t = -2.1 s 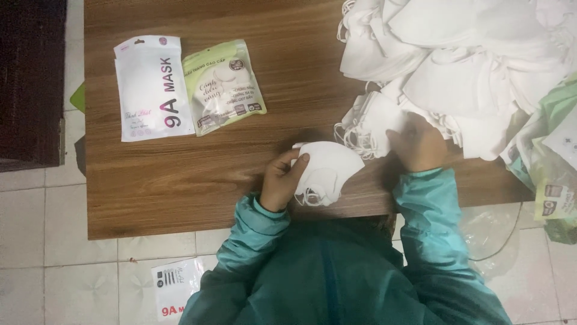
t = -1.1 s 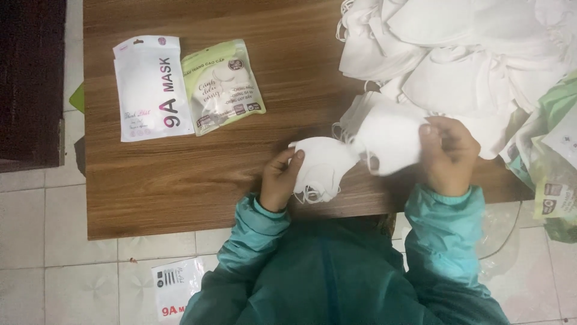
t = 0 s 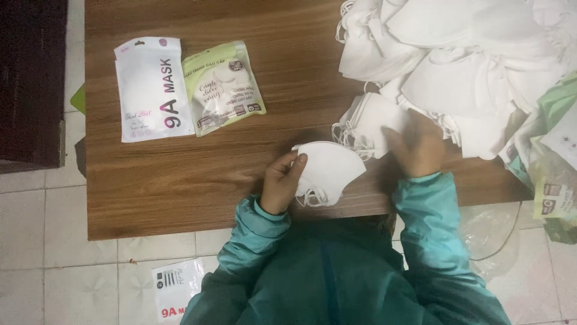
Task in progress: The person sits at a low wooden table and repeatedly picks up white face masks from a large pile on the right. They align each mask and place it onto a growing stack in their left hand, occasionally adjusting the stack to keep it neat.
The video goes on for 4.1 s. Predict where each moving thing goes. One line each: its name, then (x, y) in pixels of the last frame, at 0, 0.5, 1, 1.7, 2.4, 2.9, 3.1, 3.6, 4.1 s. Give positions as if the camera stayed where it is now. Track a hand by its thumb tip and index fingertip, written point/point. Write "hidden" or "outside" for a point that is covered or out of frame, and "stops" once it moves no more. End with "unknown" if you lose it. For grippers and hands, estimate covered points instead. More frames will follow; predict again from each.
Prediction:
stack of white face masks: (327, 170) (328, 169) (324, 168) (323, 169) (318, 167) (314, 167) (314, 167) (318, 169) (321, 169)
bunch of white face masks: (368, 125) (368, 125) (368, 125) (368, 125) (365, 124) (385, 119) (382, 121) (379, 120) (373, 121)
white face mask: hidden (378, 122) (382, 127) (327, 166) hidden hidden hidden hidden hidden
left hand: (305, 156)/(311, 151) (307, 155)/(312, 150) (303, 155)/(308, 150) (299, 152)/(310, 151) (297, 158)/(297, 142) (293, 159)/(296, 148) (297, 160)/(297, 149) (303, 162)/(303, 151) (304, 162)/(304, 153)
right hand: (383, 129)/(406, 109) (380, 133)/(408, 111) (409, 123)/(416, 118) (350, 150)/(352, 147) (357, 153)/(380, 122) (408, 118)/(423, 103) (414, 122)/(429, 105) (384, 131)/(420, 109) (384, 134)/(417, 114)

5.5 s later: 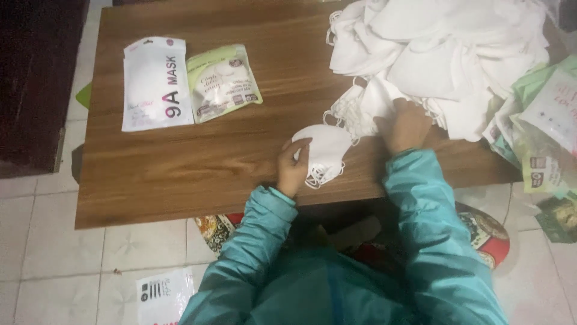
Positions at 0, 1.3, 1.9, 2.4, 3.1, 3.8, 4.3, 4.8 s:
stack of white face masks: (323, 153) (320, 142) (320, 142) (317, 142) (321, 146) (321, 146) (311, 147) (320, 145)
bunch of white face masks: (365, 108) (371, 102) (356, 85) stops
white face mask: hidden hidden (376, 109) (329, 148) hidden hidden hidden hidden
white face mask: hidden hidden hidden hidden (375, 108) (376, 118) (340, 138) (382, 165)
left hand: (305, 146)/(310, 140) (305, 133)/(307, 129) (306, 132)/(308, 128) (297, 127)/(306, 126) (301, 133)/(302, 134) (298, 133)/(301, 134) stops
right hand: (377, 120)/(395, 105) (394, 107)/(399, 91) (387, 114)/(390, 107) (343, 137)/(344, 130) (372, 118)/(393, 100) (386, 118)/(395, 109) (341, 147)/(351, 121) (355, 158)/(349, 132)

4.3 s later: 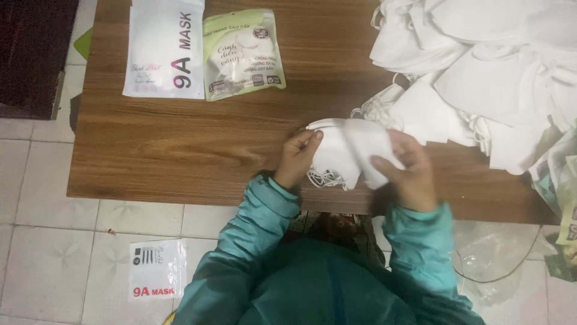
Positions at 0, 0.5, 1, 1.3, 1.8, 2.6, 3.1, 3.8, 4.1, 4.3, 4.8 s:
stack of white face masks: (334, 152) (344, 151) (340, 152) (345, 152) stops
white face mask: (370, 150) (416, 196) (341, 155) hidden hidden hidden hidden hidden hidden hidden hidden
white face mask: hidden hidden hidden hidden (424, 112) (355, 154) hidden hidden hidden hidden hidden
white face mask: hidden hidden hidden hidden hidden hidden hidden (402, 123) (429, 130) (412, 134) (428, 143)
right hand: (370, 161)/(387, 132) (386, 180)/(384, 149) (345, 150)/(359, 128) (392, 143)/(411, 127) (436, 130)/(461, 122) (385, 154)/(387, 157) (384, 149)/(386, 148) (415, 139)/(419, 137) (446, 146)/(451, 139) (424, 149)/(432, 147) (458, 144)/(465, 139)

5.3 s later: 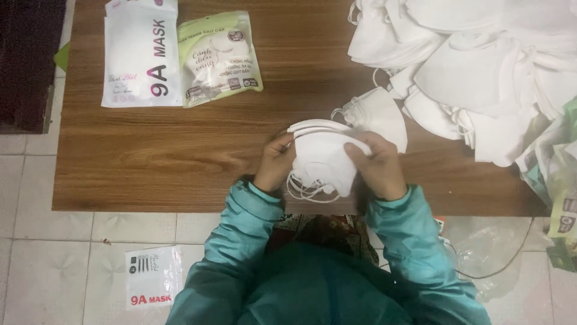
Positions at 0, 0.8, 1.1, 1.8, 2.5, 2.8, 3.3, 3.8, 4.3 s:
stack of white face masks: (325, 157) (325, 153) (326, 155) (327, 156) (326, 155) (327, 154) (330, 155) (332, 153) (353, 161)
bunch of white face masks: (375, 116) (375, 112) (375, 113) (425, 115) (422, 123) stops
white face mask: hidden hidden hidden (378, 128) (399, 122) (351, 138) (336, 149) hidden hidden
left hand: (302, 135)/(309, 132) (299, 137)/(305, 137) (298, 135)/(304, 134) (302, 140)/(306, 142) (299, 136)/(303, 136) (310, 136)/(312, 132) (303, 141)/(316, 135) (307, 142)/(310, 132) (334, 140)/(338, 129)
right hand: (345, 142)/(347, 140) (379, 127)/(407, 110) (371, 129)/(398, 103) (446, 125)/(469, 118) (408, 135)/(406, 137) (370, 157)/(367, 149) (338, 171)/(343, 165) (417, 141)/(430, 128) (423, 139)/(436, 135)

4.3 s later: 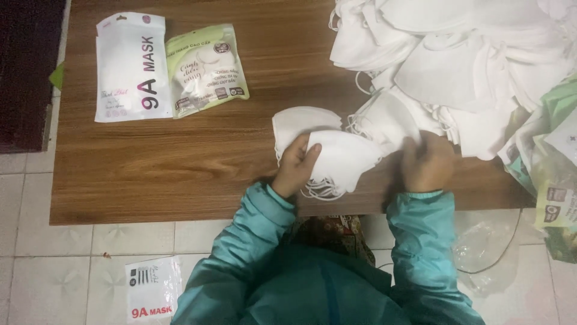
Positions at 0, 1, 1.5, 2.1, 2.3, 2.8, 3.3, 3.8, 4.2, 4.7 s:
stack of white face masks: (339, 162) (338, 168) (339, 172) (336, 170) (330, 173) (337, 173) (335, 171) (328, 170) (334, 172) (337, 172)
white face mask: hidden hidden (399, 123) (405, 138) (377, 161) (348, 171) (339, 168) hidden hidden hidden
left hand: (319, 142)/(323, 132) (316, 153)/(322, 138) (323, 161)/(331, 155) (321, 159)/(326, 154) (314, 154)/(322, 152) (312, 150)/(325, 151) (308, 150)/(322, 152) (307, 146)/(321, 153) (320, 154)/(326, 148) (319, 159)/(312, 133)
right hand: (409, 138)/(421, 133) (360, 166)/(362, 161) (396, 145)/(424, 128) (431, 148)/(440, 145) (405, 155)/(405, 159) (371, 158)/(379, 148) (370, 157)/(369, 149) (423, 167)/(420, 156) (370, 157)/(368, 155) (399, 144)/(428, 128)

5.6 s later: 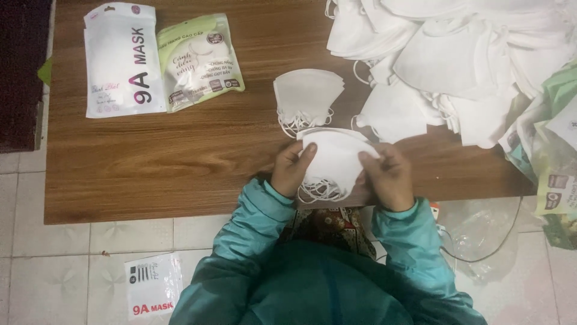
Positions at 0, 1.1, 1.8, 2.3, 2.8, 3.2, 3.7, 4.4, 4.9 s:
stack of white face masks: (334, 162) (324, 161) (332, 170) (324, 171) (330, 171) (329, 170) (322, 167) (326, 167) (321, 156)
small stack of white face masks: (307, 97) (307, 97) (307, 97) (303, 100) (376, 97) stops
bunch of white face masks: (393, 112) (381, 148) hidden hidden hidden hidden hidden hidden hidden
left hand: (314, 145)/(321, 143) (312, 145)/(318, 142) (315, 154)/(318, 147) (310, 156)/(314, 150) (312, 156)/(317, 153) (304, 154)/(310, 154) (301, 145)/(312, 154) (308, 151)/(313, 148) (305, 143)/(307, 136)
right hand: (358, 149)/(362, 145) (419, 137)/(423, 136) (344, 90)/(350, 85) (296, 98)/(318, 63) (402, 117)/(418, 94) (354, 146)/(360, 140) (349, 145)/(354, 140) (395, 109)/(412, 91) (419, 104)/(434, 102)

